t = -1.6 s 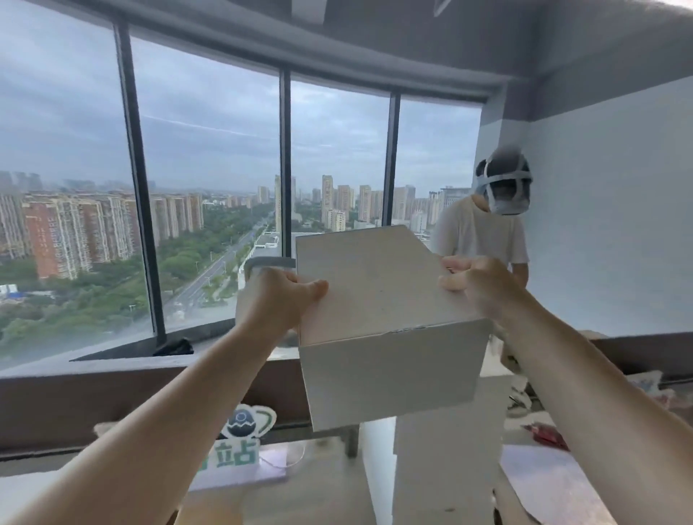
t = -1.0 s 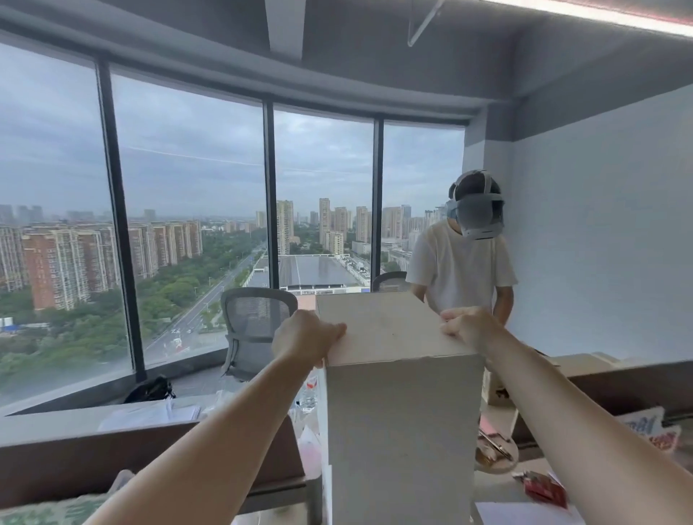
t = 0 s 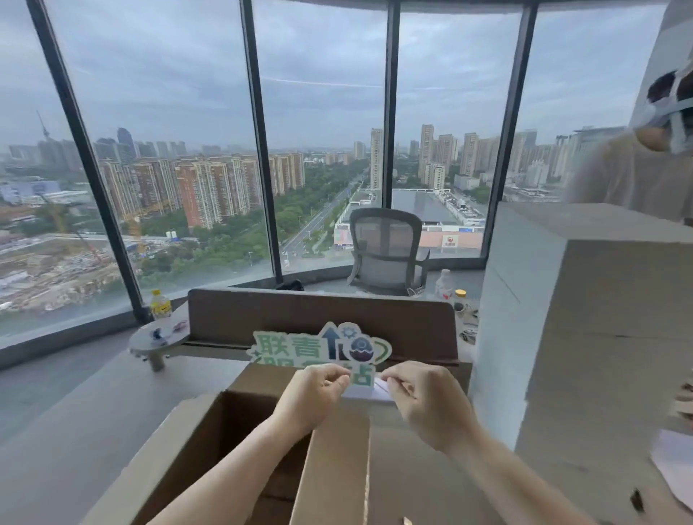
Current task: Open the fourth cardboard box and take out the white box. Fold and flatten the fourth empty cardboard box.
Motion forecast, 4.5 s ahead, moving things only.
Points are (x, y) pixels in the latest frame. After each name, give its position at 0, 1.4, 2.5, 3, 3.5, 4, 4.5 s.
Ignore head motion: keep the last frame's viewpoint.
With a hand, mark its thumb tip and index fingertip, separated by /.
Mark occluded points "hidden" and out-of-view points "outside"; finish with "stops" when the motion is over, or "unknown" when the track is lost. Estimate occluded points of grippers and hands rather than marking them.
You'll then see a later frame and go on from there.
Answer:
brown cardboard box: (244, 460) (209, 493) (151, 520) outside (157, 523) (211, 504) (218, 497)
left hand: (348, 377)/(354, 374) outside/(153, 521) (130, 449)/(142, 429) outside/(115, 521) (126, 433)/(114, 475) (187, 472)/(193, 445) (214, 465)/(214, 431)
right hand: (391, 377)/(379, 377) outside/(281, 524) (250, 479)/(282, 440) outside (260, 461)/(273, 446) (270, 482)/(305, 446) (333, 514)/(357, 500)

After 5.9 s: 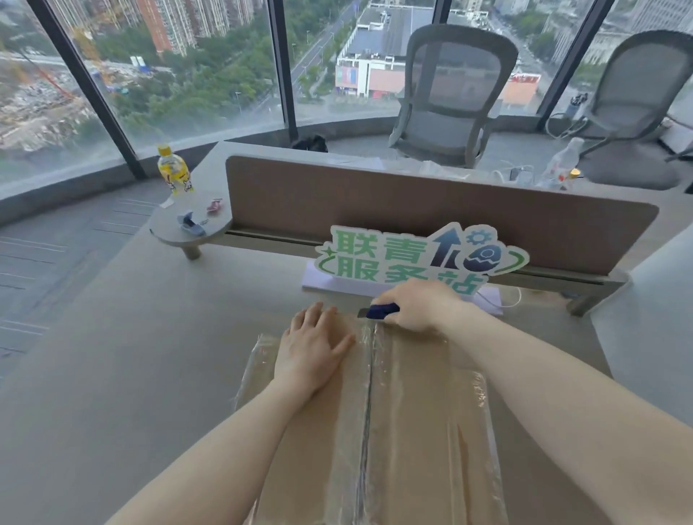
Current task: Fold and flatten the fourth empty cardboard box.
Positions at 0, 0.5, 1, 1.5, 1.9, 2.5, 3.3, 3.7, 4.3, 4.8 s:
brown cardboard box: (370, 428) (370, 418) (371, 415) (378, 413) (373, 420) (365, 440) (369, 442) (362, 444) (350, 465) (345, 459)
blue utility knife: (381, 311) (380, 306) (405, 311) (411, 293) (391, 339) (373, 386) outside outside outside outside
left hand: (351, 333)/(334, 304) (353, 332)/(334, 307) (355, 335)/(337, 310) (355, 327)/(336, 307) (343, 354)/(342, 322) (338, 376)/(338, 334) (339, 376)/(341, 340) (338, 375)/(337, 338) (359, 479)/(380, 427) (352, 482)/(373, 436)
right hand: (387, 312)/(371, 306) (386, 309)/(370, 311) (415, 317)/(394, 317) (421, 301)/(412, 295) (404, 351)/(391, 343) (386, 397)/(376, 390) outside outside outside outside

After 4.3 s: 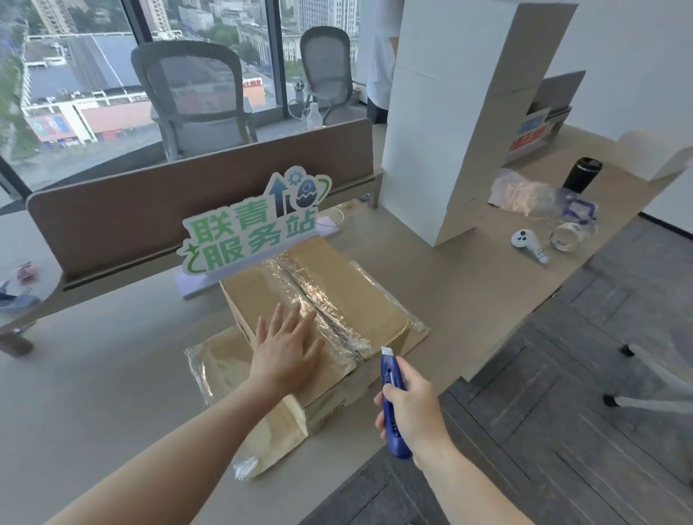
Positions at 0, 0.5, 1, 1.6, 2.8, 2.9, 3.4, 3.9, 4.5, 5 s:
brown cardboard box: (312, 336) (307, 336) (306, 337) (314, 334) (326, 327) (324, 330) (320, 324) (321, 313) (324, 332) (321, 315)
blue utility knife: (393, 403) (374, 415) (349, 441) (448, 342) hidden hidden (432, 287) stops
left hand: (321, 333)/(313, 304) (319, 338)/(313, 314) (318, 334)/(315, 314) (286, 301)/(274, 285) (271, 270)/(261, 265) (263, 269)/(261, 265) (251, 256)/(256, 261) (204, 258)/(200, 269) (278, 335)/(219, 295) (250, 280)/(244, 274)
right hand: (391, 391)/(381, 353) (372, 400)/(369, 363) (347, 426)/(338, 384) (442, 335)/(442, 325) (314, 243)/(302, 235) (293, 253)/(286, 251) (280, 241)/(294, 248) (347, 207)/(340, 195) (343, 289)/(344, 263) (332, 239)/(327, 232)

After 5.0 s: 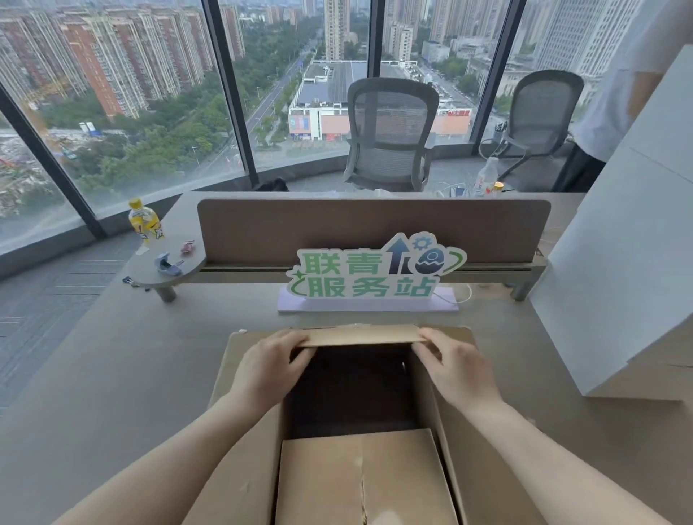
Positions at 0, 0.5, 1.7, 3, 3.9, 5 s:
brown cardboard box: (360, 428) (357, 405) (361, 452) (374, 479) (385, 483) (433, 515)
left hand: (308, 347)/(308, 336) (312, 329)/(319, 317) (367, 436)/(329, 471) outside (325, 523)/(331, 506) (360, 484)/(382, 486)
right hand: (417, 342)/(419, 328) (393, 332)/(391, 314) (410, 415)/(418, 463) (480, 483)/(502, 439) outside/(474, 474) (615, 513)/(641, 482)

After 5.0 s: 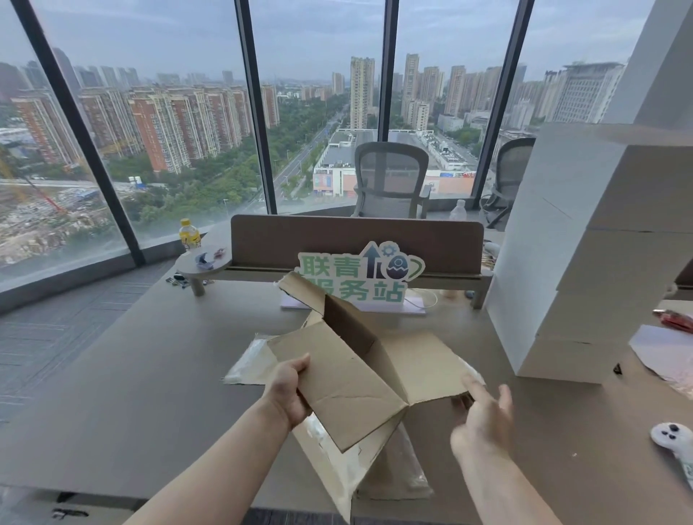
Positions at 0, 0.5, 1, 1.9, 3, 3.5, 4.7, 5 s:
brown cardboard box: (355, 379) (349, 382) (344, 386) (312, 338) (324, 364) (305, 415) (316, 387) (314, 382)
left hand: (313, 358)/(326, 360) (321, 315)/(349, 347) (330, 351)/(338, 345) (272, 333)/(279, 337) (241, 372)/(251, 363) (219, 442)/(224, 436) (304, 361)/(302, 344) (304, 365)/(303, 349)
right hand: (460, 375)/(490, 371) (395, 359)/(388, 340) (363, 388)/(362, 345) (373, 360)/(365, 353) (423, 391)/(425, 400) (386, 450)/(392, 453) (331, 358)/(340, 344) (330, 365)/(342, 352)

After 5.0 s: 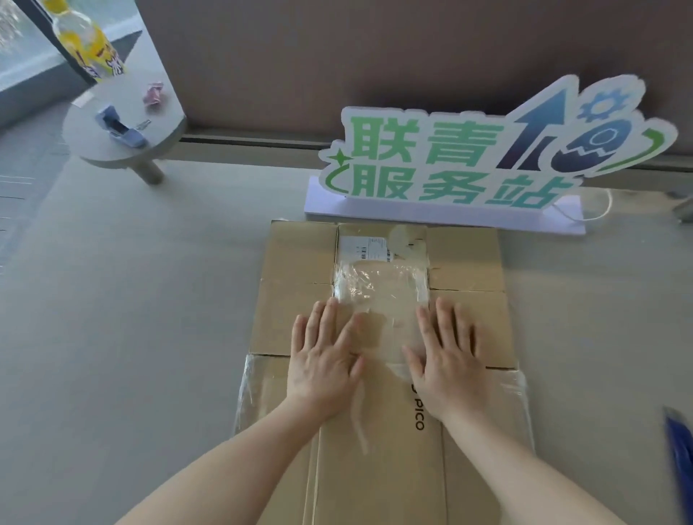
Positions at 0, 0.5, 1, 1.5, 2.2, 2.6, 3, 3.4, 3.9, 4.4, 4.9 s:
brown cardboard box: (381, 379) (380, 370) (379, 395) (378, 423) (377, 431) (378, 456) (379, 442) (364, 464) outside outside outside
left hand: (363, 350)/(356, 311) (372, 290)/(363, 252) (358, 363)/(350, 317) (367, 422)/(349, 366) (350, 500)/(328, 434) (339, 490)/(316, 430) (262, 381)/(249, 393) (245, 385)/(224, 411) outside outside outside
right hand: (408, 347)/(424, 312) (386, 297)/(402, 265) (396, 370)/(421, 333) (395, 438)/(421, 391) (385, 515)/(418, 457) (414, 512)/(443, 453) (510, 426)/(514, 419) (496, 406)/(504, 411) (314, 406)/(326, 414) outside outside

